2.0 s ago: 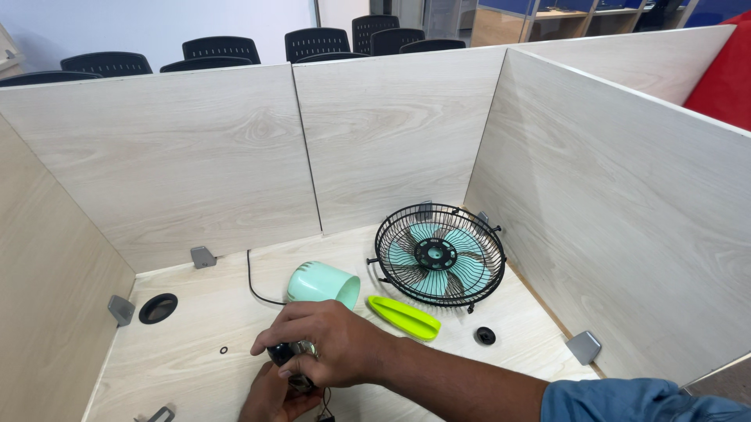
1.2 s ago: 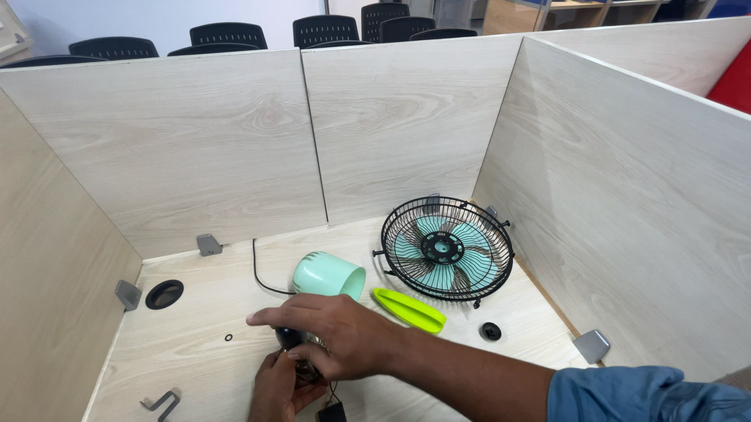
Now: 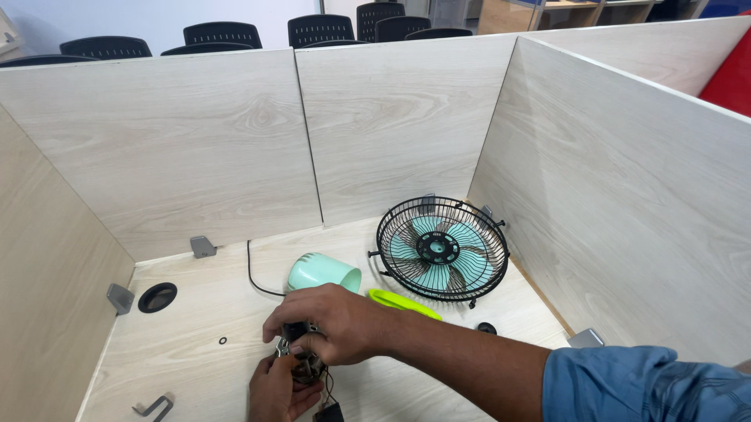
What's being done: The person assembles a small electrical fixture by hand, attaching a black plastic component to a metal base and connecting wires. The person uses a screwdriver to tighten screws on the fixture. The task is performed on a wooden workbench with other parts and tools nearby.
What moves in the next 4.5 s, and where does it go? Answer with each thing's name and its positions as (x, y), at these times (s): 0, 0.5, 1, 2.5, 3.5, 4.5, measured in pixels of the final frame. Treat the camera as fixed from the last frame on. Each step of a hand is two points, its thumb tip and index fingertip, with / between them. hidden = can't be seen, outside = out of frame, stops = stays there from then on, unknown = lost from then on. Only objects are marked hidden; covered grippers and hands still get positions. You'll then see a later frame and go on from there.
right hand: (296, 354)/(269, 339) (299, 348)/(285, 322) (299, 357)/(268, 344) (290, 348)/(278, 319) (302, 353)/(292, 333) (298, 355)/(282, 332)

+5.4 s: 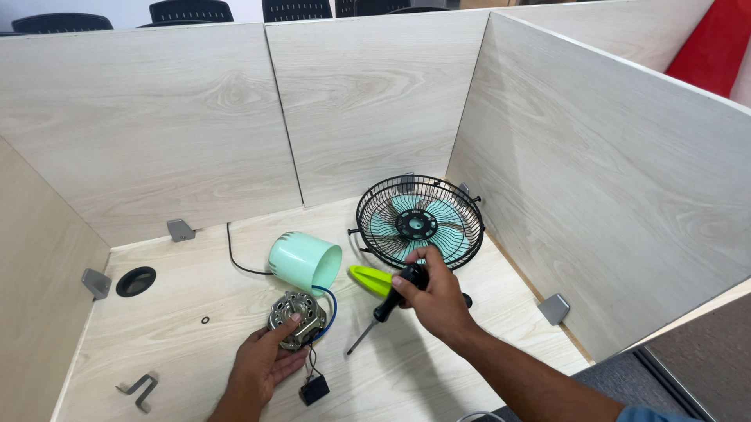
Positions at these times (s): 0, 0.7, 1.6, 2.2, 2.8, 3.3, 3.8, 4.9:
black-handled screwdriver: (387, 307) (392, 337) (413, 332) stops
black box capacitor with wires: (313, 390) (326, 380) (352, 346) (344, 324) (323, 290) (313, 288) (321, 284) (299, 281)
left hand: (294, 320)/(282, 331) (327, 390)/(309, 373) (341, 348)/(338, 357) (317, 328)/(292, 280) (304, 331)/(309, 286) (319, 308)/(307, 289) (324, 309)/(307, 291) (309, 323)/(314, 285)
right hand: (395, 279)/(404, 266) (410, 355)/(424, 335) (343, 373)/(349, 343) (353, 326)/(350, 335) (346, 316)/(345, 307) (337, 334)/(332, 305) (341, 330)/(338, 302) (318, 325)/(324, 301)

